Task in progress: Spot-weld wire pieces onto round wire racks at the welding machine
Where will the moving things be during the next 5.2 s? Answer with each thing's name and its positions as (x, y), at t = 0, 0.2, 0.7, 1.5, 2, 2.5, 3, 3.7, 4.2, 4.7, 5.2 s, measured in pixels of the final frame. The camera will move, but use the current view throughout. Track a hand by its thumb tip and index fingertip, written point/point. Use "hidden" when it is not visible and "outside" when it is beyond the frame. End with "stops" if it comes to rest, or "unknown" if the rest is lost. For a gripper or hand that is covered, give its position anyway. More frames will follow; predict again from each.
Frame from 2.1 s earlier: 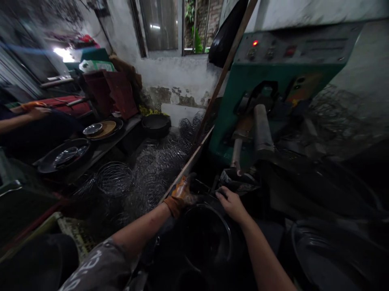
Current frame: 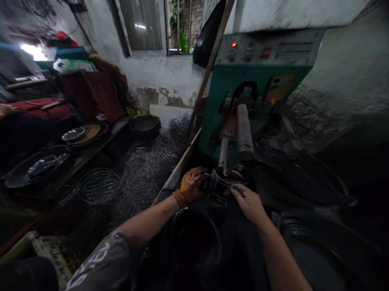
round wire rack: (218, 186) (219, 184) (224, 181) (226, 180) (226, 180) (227, 180) (227, 181) (228, 182) (217, 183) (218, 180) (218, 178)
left hand: (210, 191)/(210, 178) (212, 188)/(212, 176) (217, 185)/(217, 172) (219, 184)/(217, 171) (218, 184)/(218, 170) (218, 184)/(218, 171) (219, 185)/(217, 170) (217, 183)/(215, 171) (202, 183)/(201, 171) (203, 181)/(202, 168) (204, 178)/(201, 165)
right hand: (232, 189)/(228, 189) (233, 187)/(230, 187) (238, 184)/(235, 184) (240, 182)/(237, 182) (239, 182)/(238, 181) (239, 182)/(237, 182) (240, 182)/(238, 182) (249, 191)/(247, 185) (237, 190)/(232, 186) (237, 184)/(233, 181) (236, 181)/(232, 180)

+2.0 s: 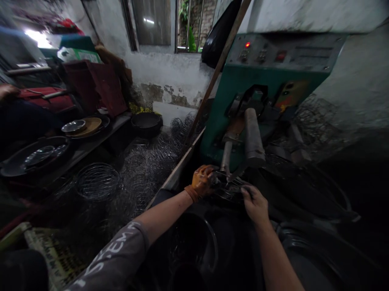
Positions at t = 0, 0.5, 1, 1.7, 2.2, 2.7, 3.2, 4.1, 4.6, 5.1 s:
round wire rack: (228, 185) (229, 186) (228, 186) (229, 187) (218, 188) (219, 185) (219, 182) (231, 191) (219, 185) (218, 184)
left hand: (219, 189)/(220, 175) (220, 189)/(219, 175) (220, 190)/(219, 175) (218, 188)/(217, 175) (203, 187)/(203, 174) (203, 185)/(203, 171) (205, 181)/(203, 167) (217, 189)/(221, 169) (204, 182)/(204, 170) (204, 183)/(202, 169)
right hand: (242, 189)/(240, 188) (242, 189)/(239, 188) (243, 189)/(240, 188) (250, 198)/(249, 192) (239, 197)/(234, 192) (239, 191)/(235, 188) (238, 188)/(234, 186) (248, 198)/(246, 193) (239, 189)/(231, 184) (236, 184)/(230, 179)

